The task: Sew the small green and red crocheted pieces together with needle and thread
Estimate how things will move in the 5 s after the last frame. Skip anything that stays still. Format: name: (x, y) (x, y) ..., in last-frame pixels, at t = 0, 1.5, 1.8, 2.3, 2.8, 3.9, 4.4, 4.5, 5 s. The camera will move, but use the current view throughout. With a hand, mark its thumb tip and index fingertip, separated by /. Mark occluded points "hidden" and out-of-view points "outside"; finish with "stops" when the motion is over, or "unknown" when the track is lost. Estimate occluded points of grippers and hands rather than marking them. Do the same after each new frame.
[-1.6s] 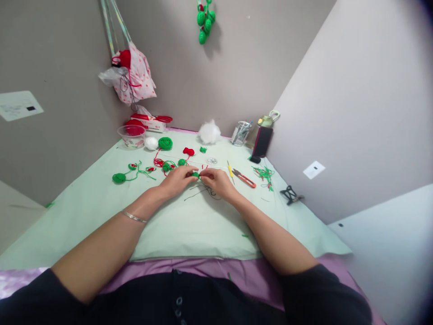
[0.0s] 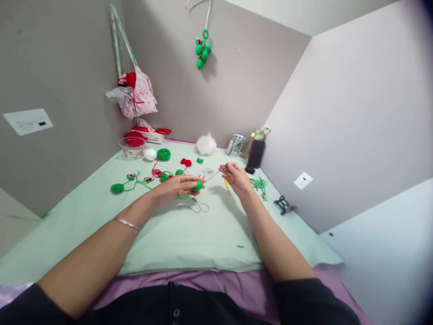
small green crocheted piece: (198, 186) (187, 174) (185, 172) (195, 181) (197, 184) (194, 173) (192, 171) (193, 173) (195, 174)
sewing needle with dark thread: (220, 171) (226, 169) (244, 168) (214, 172) (206, 185) (201, 180) stops
left hand: (199, 184)/(204, 182) (186, 169)/(189, 175) (184, 167)/(187, 174) (194, 177)/(197, 176) (197, 182)/(201, 181) (197, 180)/(193, 170) (195, 177)/(192, 168) (196, 177)/(193, 168) (198, 178)/(195, 171)
right hand: (225, 161)/(228, 166) (227, 165)/(231, 169) (245, 163)/(248, 167) (218, 167)/(212, 170) (207, 183)/(204, 192) (205, 178)/(198, 181) (205, 180)/(202, 181) (202, 182)/(203, 184) (200, 184)/(199, 186)

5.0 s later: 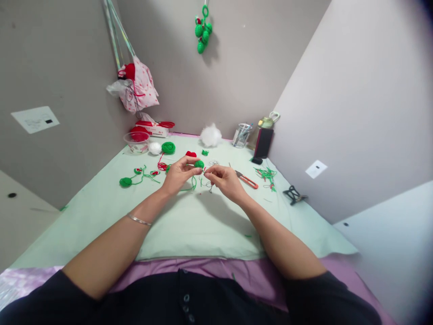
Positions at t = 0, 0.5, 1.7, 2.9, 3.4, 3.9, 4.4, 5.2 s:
small green crocheted piece: (200, 165) (201, 166) (200, 168) (202, 172) (201, 172) (203, 179) (203, 175) (200, 169)
sewing needle with dark thread: (204, 172) (204, 171) (202, 174) hidden (211, 176) (254, 159) (229, 166) (209, 175)
left hand: (203, 169)/(200, 162) (203, 168)/(199, 166) (205, 170)/(198, 167) (205, 175)/(205, 172) (205, 175)/(204, 173) (207, 182)/(206, 180) (205, 177)/(209, 170) (202, 170)/(201, 165)

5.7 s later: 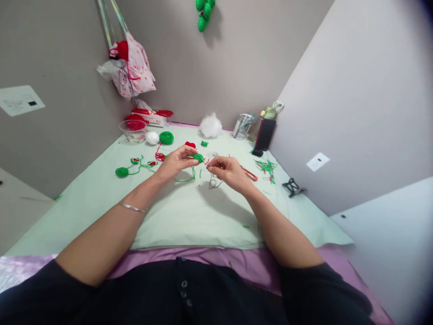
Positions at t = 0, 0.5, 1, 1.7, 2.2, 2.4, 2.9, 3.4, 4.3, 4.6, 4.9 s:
right hand: (209, 169)/(209, 171) (206, 162)/(208, 166) (204, 164)/(206, 167) (211, 161)/(207, 160) (205, 167)/(202, 168) (209, 164)/(206, 165) (207, 165)/(205, 168) (207, 166)/(204, 169) (205, 166)/(203, 166) stops

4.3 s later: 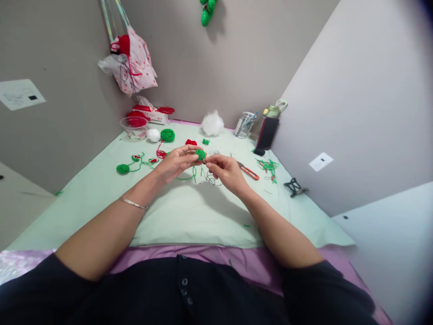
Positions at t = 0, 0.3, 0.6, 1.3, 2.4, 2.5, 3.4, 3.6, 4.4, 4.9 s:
sewing needle with dark thread: (205, 162) (205, 161) (204, 161) (206, 165) (211, 157) (204, 164) (229, 156) (218, 153) (210, 160) (208, 162)
left hand: (200, 156)/(202, 151) (200, 156)/(202, 151) (200, 156)/(202, 150) (207, 165)/(206, 157) (202, 160)/(205, 154) (203, 159)/(203, 155) (199, 155)/(202, 152) (202, 157)/(205, 155) (203, 160)/(205, 156) (204, 164)/(204, 159)
right hand: (206, 164)/(204, 164) (206, 165)/(202, 164) (206, 164)/(202, 163) (206, 163)/(210, 162) (217, 157)/(213, 157) (206, 164)/(204, 164) (234, 150)/(230, 138) (222, 154)/(219, 155) (215, 162)/(211, 166) (210, 163)/(210, 165)

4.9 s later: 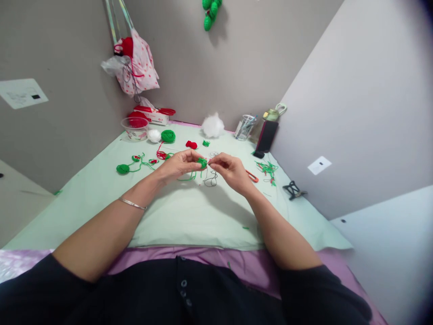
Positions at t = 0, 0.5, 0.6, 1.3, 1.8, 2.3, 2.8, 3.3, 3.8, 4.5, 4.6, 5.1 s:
small green crocheted piece: (202, 164) (203, 165) (203, 165) (203, 166) (204, 166) (204, 165) (203, 163) (203, 168) (197, 162) (188, 156) (183, 151) (196, 158)
sewing needle with dark thread: (208, 163) (208, 165) (207, 164) (209, 164) (210, 164) (209, 165) (209, 165) (207, 166) (211, 164) (263, 141) (283, 143) (214, 156)
left hand: (205, 166)/(204, 161) (206, 169)/(203, 163) (206, 169)/(203, 163) (206, 169)/(203, 163) (206, 170)/(204, 163) (209, 168)/(206, 163) (209, 167)/(205, 164) (212, 173)/(207, 170) (205, 166)/(197, 161) (195, 158)/(187, 154) (190, 155)/(182, 151) (204, 161)/(196, 156)
right hand: (211, 165)/(210, 166) (208, 165)/(210, 168) (209, 166)/(209, 168) (215, 167)/(207, 168) (212, 167)/(209, 168) (210, 165)/(211, 167) (211, 167)/(207, 164) (209, 166)/(208, 170) (215, 160)/(215, 163) (273, 134)/(274, 135) (296, 133)/(297, 138) (218, 156)/(215, 154)

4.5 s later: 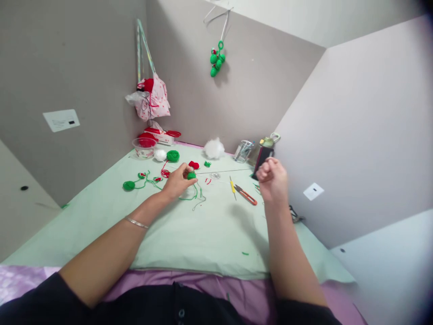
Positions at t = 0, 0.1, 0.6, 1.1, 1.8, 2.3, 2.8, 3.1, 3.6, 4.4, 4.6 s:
small green crocheted piece: (191, 176) (187, 172) (199, 179) (196, 179) (196, 175) (200, 177) (198, 176) (202, 180) (207, 186) (209, 185) (207, 180)
sewing needle with dark thread: (260, 168) (278, 170) (216, 178) (218, 180) (212, 211) (197, 224) (208, 199) (210, 184) (211, 183) stops
left hand: (198, 179)/(191, 174) (194, 176)/(186, 171) (206, 183)/(200, 178) (203, 182)/(197, 178) (201, 180)/(196, 172) (204, 182)/(197, 176) (204, 180)/(195, 175) (206, 183)/(200, 181) (207, 190)/(211, 184) (211, 191)/(208, 180) (210, 188)/(206, 177)
right hand: (269, 162)/(270, 163) (289, 163)/(290, 166) (220, 178)/(216, 176) (220, 181)/(219, 184) (215, 215)/(215, 217) (198, 234)/(199, 236) (207, 198)/(209, 204) (211, 185)/(209, 187) (213, 184)/(207, 184) (217, 181)/(213, 183) (214, 180)/(212, 184)

